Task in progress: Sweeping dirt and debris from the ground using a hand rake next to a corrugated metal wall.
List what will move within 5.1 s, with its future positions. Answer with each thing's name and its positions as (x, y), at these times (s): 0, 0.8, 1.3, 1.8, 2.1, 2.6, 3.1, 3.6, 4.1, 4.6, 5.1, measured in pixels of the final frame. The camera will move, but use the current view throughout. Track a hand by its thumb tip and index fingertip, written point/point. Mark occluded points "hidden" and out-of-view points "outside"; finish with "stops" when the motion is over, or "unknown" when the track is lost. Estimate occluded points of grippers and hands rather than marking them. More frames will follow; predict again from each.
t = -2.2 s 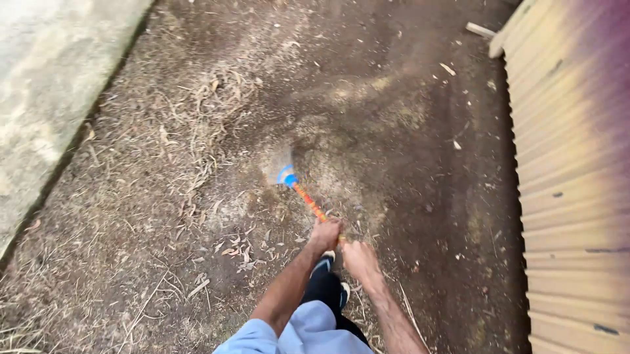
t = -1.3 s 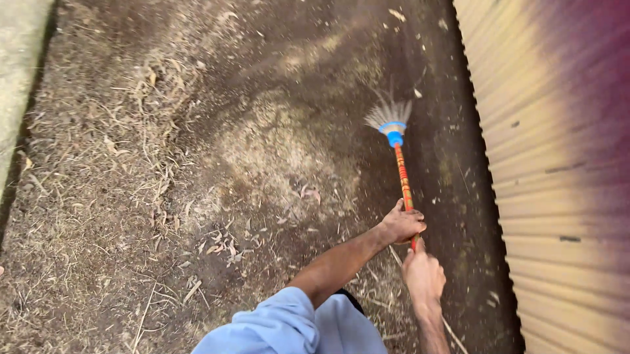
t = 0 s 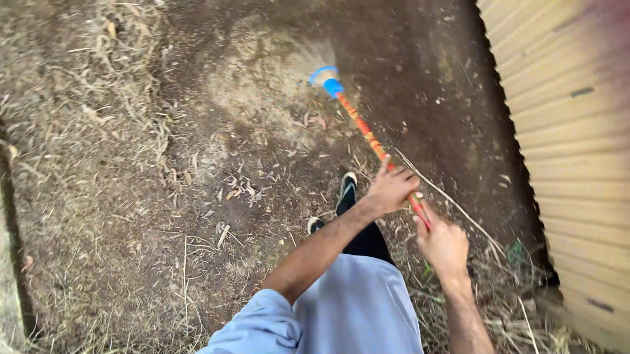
stick broom with red-orange handle and blue collar: (359, 123) (360, 180) (310, 272) (425, 216) (433, 176) (272, 222) (339, 212) (495, 222) (367, 208) (276, 262) (405, 187)
left hand: (408, 200)/(416, 186) (401, 228)/(397, 222) (385, 283)/(381, 270) (476, 287)/(480, 275) (438, 239)/(446, 232) (340, 234)/(329, 217) (417, 251)/(419, 241) (488, 284)/(502, 281) (398, 249)/(401, 243) (338, 267)/(336, 259) (458, 249)/(462, 242)
right hand: (417, 221)/(421, 204) (408, 257)/(404, 256) (414, 318)/(404, 304) (481, 318)/(486, 303) (446, 266)/(452, 270) (353, 254)/(343, 243) (440, 276)/(436, 257) (488, 313)/(493, 306) (412, 281)/(409, 268) (356, 306)/(356, 295) (460, 284)/(467, 272)

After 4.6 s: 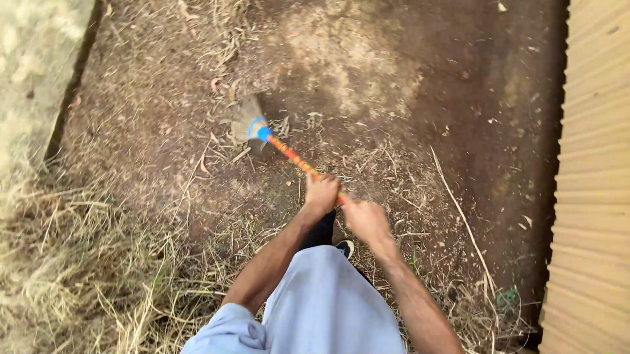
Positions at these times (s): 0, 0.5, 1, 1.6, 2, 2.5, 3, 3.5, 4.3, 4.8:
stick broom with red-orange handle and blue collar: (286, 150) (433, 132) (365, 127) (295, 151) (322, 141) (440, 120) (335, 98) (277, 141) (474, 183) (338, 132)
left hand: (336, 192)/(338, 185) (458, 213)/(465, 207) (387, 188)/(390, 180) (334, 199)/(340, 194) (381, 200)/(383, 183) (432, 197)/(450, 193) (364, 149)/(365, 144) (325, 182)/(330, 171) (475, 252)/(490, 247) (392, 175)/(395, 166)
right hand: (343, 208)/(346, 204) (449, 232)/(460, 226) (382, 207)/(388, 190) (335, 213)/(342, 214) (391, 208)/(392, 198) (434, 203)/(439, 204) (357, 170)/(360, 156) (335, 191)/(335, 183) (468, 263)/(470, 264) (407, 186)/(403, 176)

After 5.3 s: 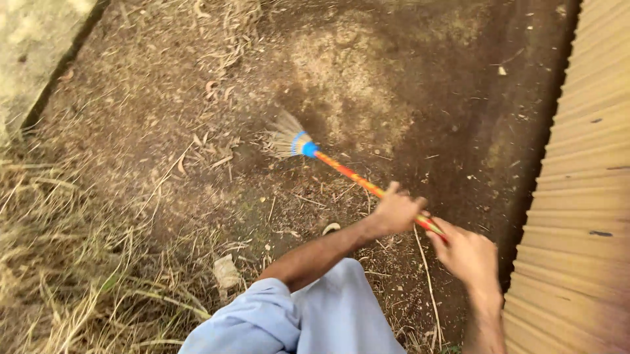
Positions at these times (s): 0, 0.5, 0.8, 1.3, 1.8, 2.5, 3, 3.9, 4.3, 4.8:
stick broom with red-orange handle and blue collar: (343, 169) (495, 178) (427, 176) (382, 159) (312, 184) (433, 175) (450, 202) (239, 215) (407, 176) (516, 203)
left hand: (419, 219)/(418, 210) (494, 260)/(499, 262) (457, 243)/(454, 241) (422, 198)/(415, 204) (358, 210)/(354, 212) (501, 245)/(493, 236) (465, 273)/(469, 270) (319, 240)/(314, 228) (436, 258)/(435, 254) (490, 262)/(493, 267)
right hand: (431, 237)/(433, 223) (500, 274)/(512, 267) (454, 256)/(456, 248) (420, 223)/(414, 211) (371, 229)/(364, 222) (517, 264)/(520, 249) (477, 287)/(477, 276) (325, 255)/(322, 244) (434, 288)/(440, 274) (490, 276)/(493, 271)

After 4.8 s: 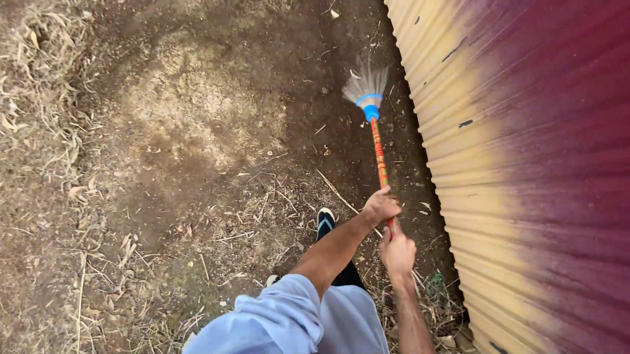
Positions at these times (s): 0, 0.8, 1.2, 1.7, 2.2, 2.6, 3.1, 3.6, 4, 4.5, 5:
stick broom with red-orange handle and blue collar: (378, 147) (256, 151) (366, 137) (213, 178) (178, 199) (282, 120) (202, 188) (95, 288) (159, 184) (288, 85) (165, 157)
left hand: (392, 209)/(397, 211) (328, 196)/(328, 198) (391, 200)/(395, 204) (283, 201)/(284, 201) (265, 197)/(266, 198) (342, 163)/(343, 163) (273, 205)/(271, 203) (188, 259)/(191, 253) (260, 186)/(252, 186) (343, 136)/(342, 135) (233, 172)/(236, 170)
right hand: (385, 231)/(389, 222) (345, 215)/(342, 201) (384, 223)/(388, 214) (283, 223)/(279, 211) (273, 212)/(268, 201) (341, 185)/(341, 172) (270, 230)/(265, 217) (189, 276)/(179, 270) (256, 213)/(251, 200) (332, 153)/(333, 142) (235, 180)/(231, 173)

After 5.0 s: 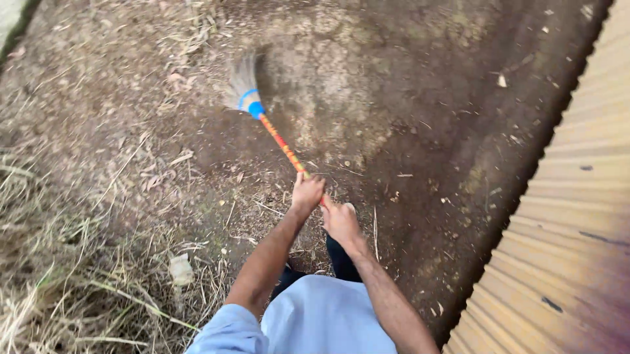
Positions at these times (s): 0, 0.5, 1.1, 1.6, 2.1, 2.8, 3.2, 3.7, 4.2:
stick broom with red-orange handle and blue collar: (278, 139) (300, 123) (388, 141) (234, 175) (225, 147) (379, 137) (243, 153) (193, 166) (370, 124)
left hand: (319, 186)/(322, 185) (369, 173)/(369, 172) (418, 205)/(419, 203) (290, 205)/(291, 201) (316, 177)/(317, 175) (394, 204)/(396, 202) (298, 196)/(299, 193) (287, 193)/(283, 187) (404, 199)/(408, 196)
right hand: (323, 210)/(323, 199) (380, 200)/(378, 188) (414, 226)/(417, 213) (289, 231)/(289, 216) (318, 213)/(322, 198) (387, 222)/(389, 210) (293, 217)/(292, 202) (280, 218)/(273, 202) (401, 229)/(408, 212)

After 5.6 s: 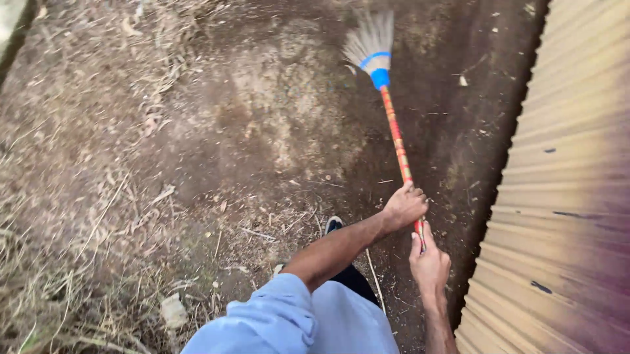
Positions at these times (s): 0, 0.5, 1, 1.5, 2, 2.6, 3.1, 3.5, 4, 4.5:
stick broom with red-orange handle and blue collar: (395, 128) (360, 141) (296, 140) (399, 131) (241, 170) (304, 108) (352, 106) (214, 114) (114, 125) (221, 60)
left hand: (421, 208)/(419, 209) (379, 201)/(382, 205) (361, 187)/(358, 188) (423, 204)/(422, 203) (296, 194)/(299, 196) (370, 169)/(368, 168) (370, 166)/(372, 174) (265, 157)/(272, 158) (214, 143)/(209, 140) (296, 115)/(297, 112)
right hand: (416, 238)/(425, 222) (379, 224)/(381, 207) (376, 207)/(375, 194) (418, 224)/(426, 213) (311, 213)/(306, 202) (378, 192)/(380, 176) (358, 181)/(366, 173) (256, 161)/(258, 152) (189, 141)/(188, 133) (289, 127)/(291, 113)

